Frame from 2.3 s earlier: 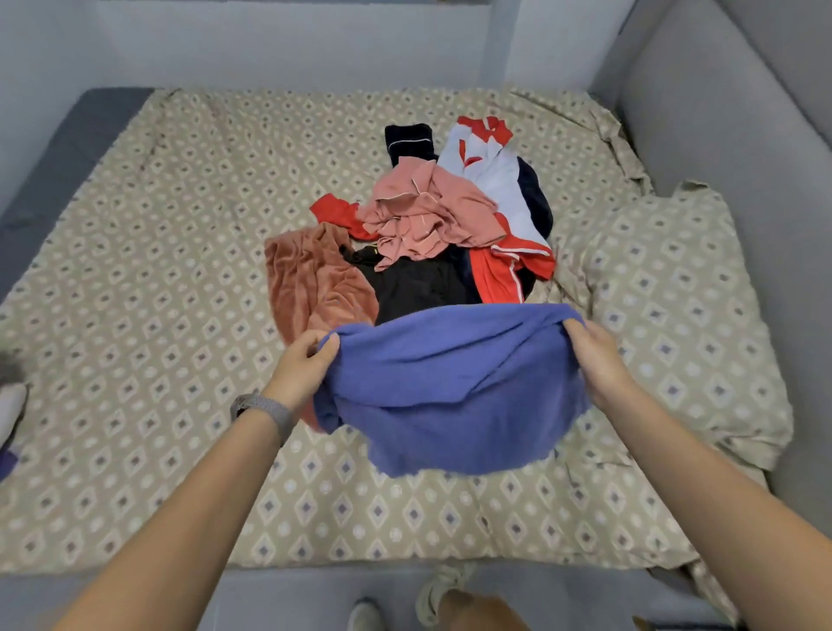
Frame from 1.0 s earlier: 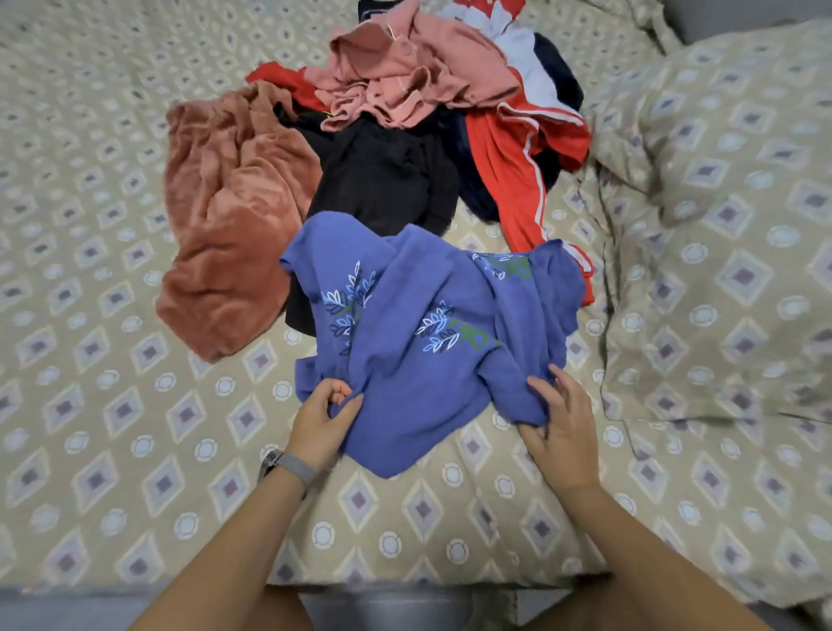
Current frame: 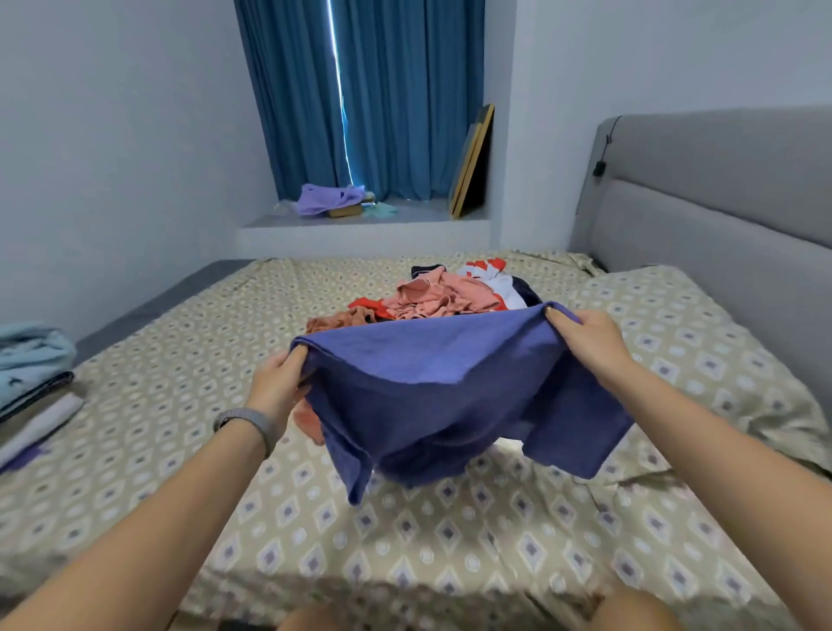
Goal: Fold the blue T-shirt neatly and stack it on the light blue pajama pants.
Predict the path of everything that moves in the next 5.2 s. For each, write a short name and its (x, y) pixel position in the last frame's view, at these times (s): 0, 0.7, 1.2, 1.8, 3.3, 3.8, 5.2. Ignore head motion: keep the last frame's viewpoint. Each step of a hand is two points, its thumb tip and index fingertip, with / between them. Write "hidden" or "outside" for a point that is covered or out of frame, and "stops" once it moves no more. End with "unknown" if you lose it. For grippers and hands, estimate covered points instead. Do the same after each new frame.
blue T-shirt with leaf print: (455, 390) (451, 509) (451, 348) (453, 276) (463, 462) (459, 458) (454, 447)
left hand: (308, 347)/(318, 349) (356, 508)/(347, 510) (375, 295)/(387, 289) (364, 273)/(375, 269) (435, 558)/(455, 565) (415, 515)/(427, 517) (377, 438)/(388, 437)
right hand: (551, 308)/(569, 335) (527, 469)/(539, 482) (503, 247)/(492, 259) (537, 241)/(526, 254) (550, 473)/(561, 447) (558, 458)/(542, 445) (541, 440)/(521, 416)

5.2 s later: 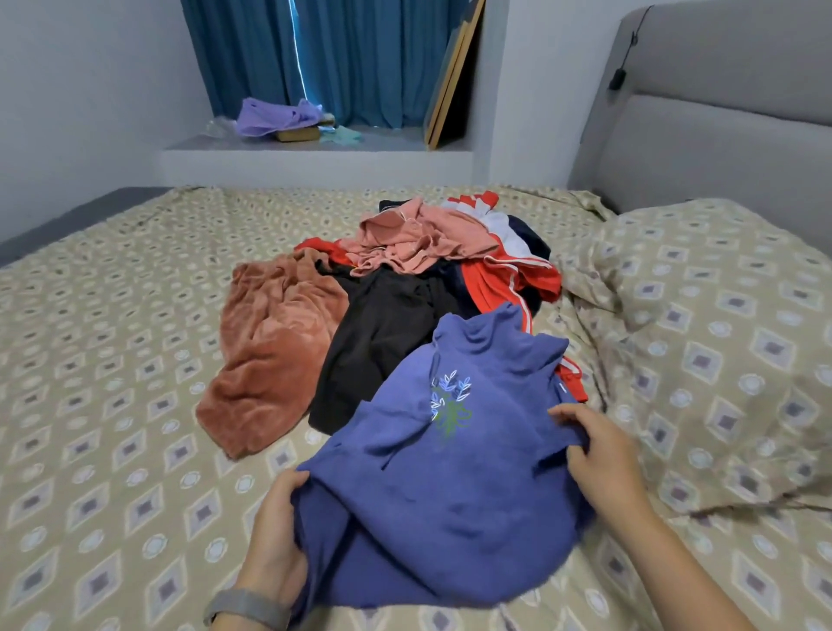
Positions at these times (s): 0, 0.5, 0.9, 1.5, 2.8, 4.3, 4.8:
blue T-shirt with leaf print: (449, 475) (443, 435) (446, 432) (444, 431) (530, 600) (471, 544) (483, 542)
left hand: (320, 467)/(338, 466) (319, 396)/(331, 394) (376, 401)/(375, 405) (355, 400)/(353, 402) (123, 417)/(154, 420) (337, 565)/(326, 511) (253, 600)/(238, 591)
right hand: (581, 455)/(551, 418) (529, 327)/(517, 319) (475, 321)/(473, 322) (476, 329)/(477, 328) (800, 349)/(774, 378) (616, 458)/(615, 461) (658, 488)/(660, 473)

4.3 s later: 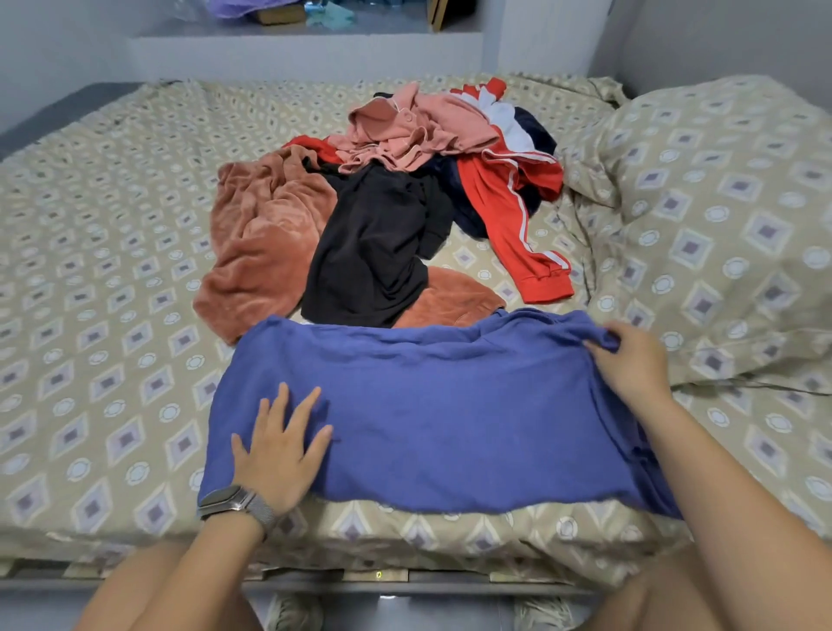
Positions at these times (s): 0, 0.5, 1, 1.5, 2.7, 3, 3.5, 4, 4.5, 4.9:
blue T-shirt with leaf print: (449, 414) (460, 412) (447, 413) (434, 415) (334, 431) (333, 424) (307, 427) (311, 419) (299, 425) (308, 426)
left hand: (328, 428)/(317, 386) (258, 455)/(244, 448) (232, 452)/(223, 412) (342, 444)/(342, 424) (290, 437)/(269, 430) (262, 425)/(242, 429) (205, 435)/(183, 441) (247, 363)/(231, 367) (282, 369)/(273, 305) (284, 340)/(275, 342)
right hand: (592, 343)/(590, 345) (628, 369)/(633, 357) (615, 396)/(665, 382) (608, 412)/(623, 412) (397, 422)/(363, 365) (398, 364)/(381, 355) (270, 310)/(276, 305) (307, 321)/(325, 319) (322, 365)/(306, 360) (322, 351)/(297, 323)

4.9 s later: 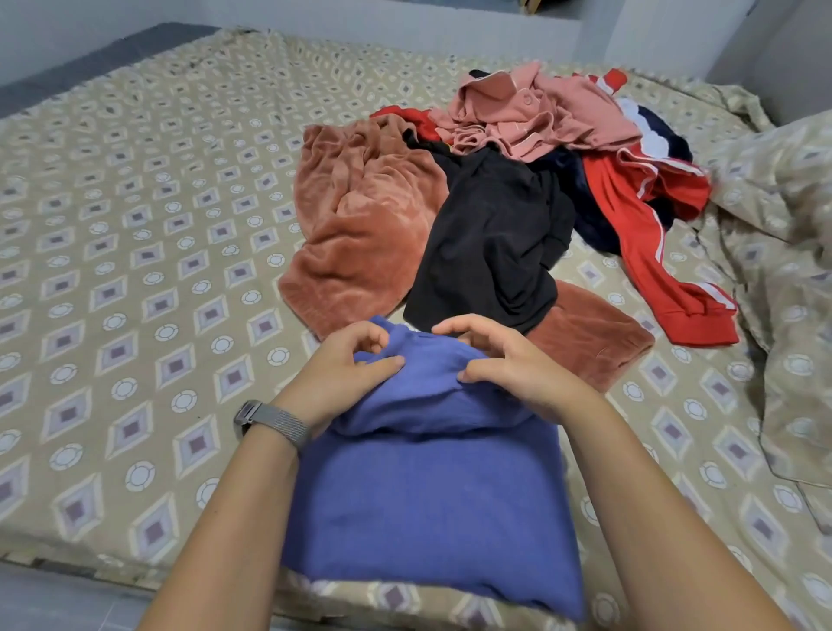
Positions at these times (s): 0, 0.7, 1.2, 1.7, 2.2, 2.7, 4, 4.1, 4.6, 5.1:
blue T-shirt with leaf print: (435, 475) (431, 474) (426, 450) (439, 448) (435, 438) (418, 446) (412, 449) (413, 446) (340, 425) (337, 430)
left hand: (407, 354)/(397, 355) (388, 445)/(383, 401) (374, 325)/(358, 315) (396, 321)/(392, 302) (404, 519)/(387, 406) (441, 555)/(462, 486) outside/(531, 522) (542, 600)/(524, 538) (277, 472)/(298, 489) (258, 465)/(250, 510)
right hand: (461, 378)/(430, 337) (467, 442)/(460, 398) (466, 345)/(490, 360) (486, 333)/(510, 326) (434, 602)/(425, 469) (509, 520)/(555, 475) (524, 372)/(534, 401) (519, 373)/(544, 400) (371, 279)/(374, 293) (370, 329)/(409, 331)

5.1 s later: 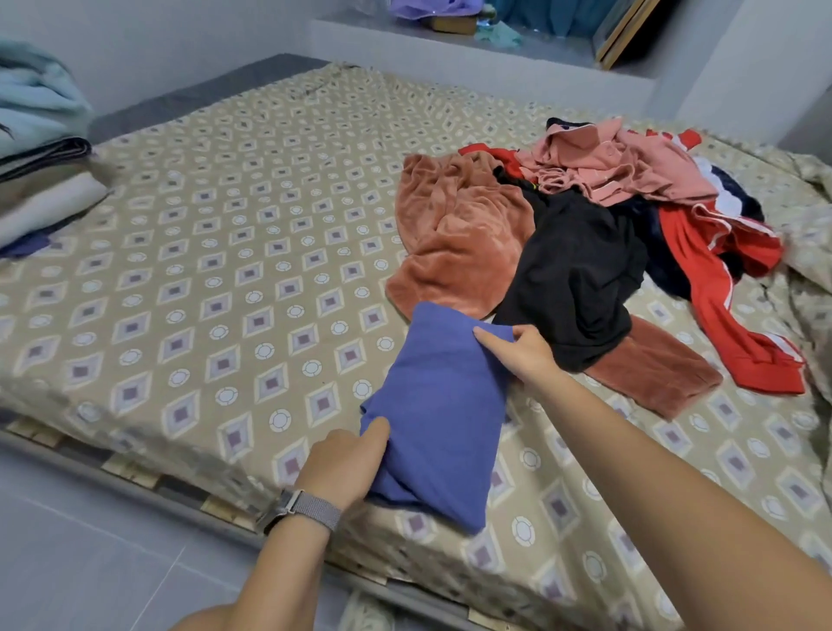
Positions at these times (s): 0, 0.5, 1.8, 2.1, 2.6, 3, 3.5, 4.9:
blue T-shirt with leaf print: (438, 410) (478, 418) outside hidden outside outside outside outside
left hand: (384, 424)/(375, 459) (443, 404)/(442, 404) outside/(187, 47) outside outside outside outside (177, 86)/(194, 108)
right hand: (470, 331)/(495, 339) (495, 345)/(499, 352) outside outside outside outside outside/(8, 14) (301, 142)/(313, 156)

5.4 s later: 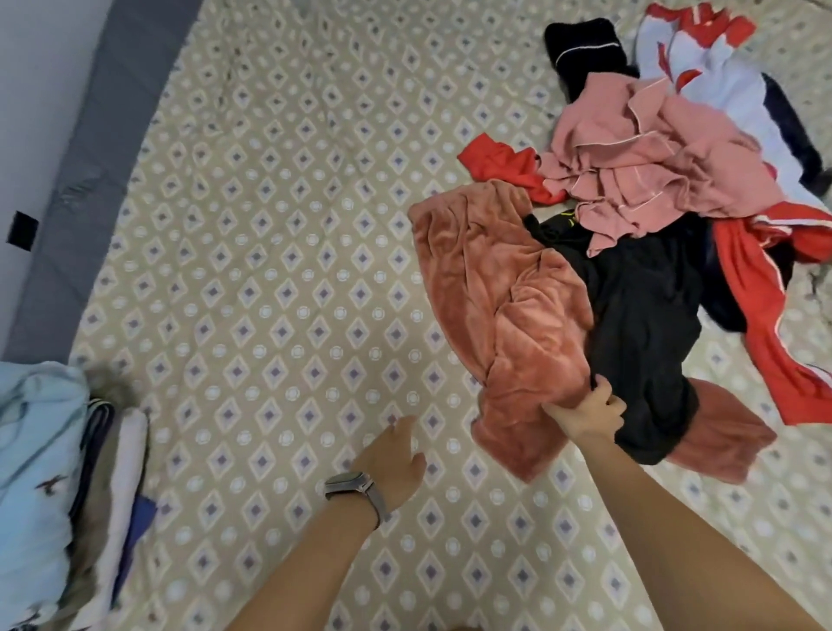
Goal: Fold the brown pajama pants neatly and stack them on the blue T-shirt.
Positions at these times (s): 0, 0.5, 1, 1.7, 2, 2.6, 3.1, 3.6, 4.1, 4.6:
brown fleece pajama pants: (514, 319) (513, 312) (470, 518) outside hidden hidden outside outside outside outside
left hand: (420, 446)/(415, 408) (440, 433)/(433, 399) (405, 567)/(404, 509) outside unknown
right hand: (541, 405)/(597, 381) (557, 391)/(569, 399) outside outside outside unknown

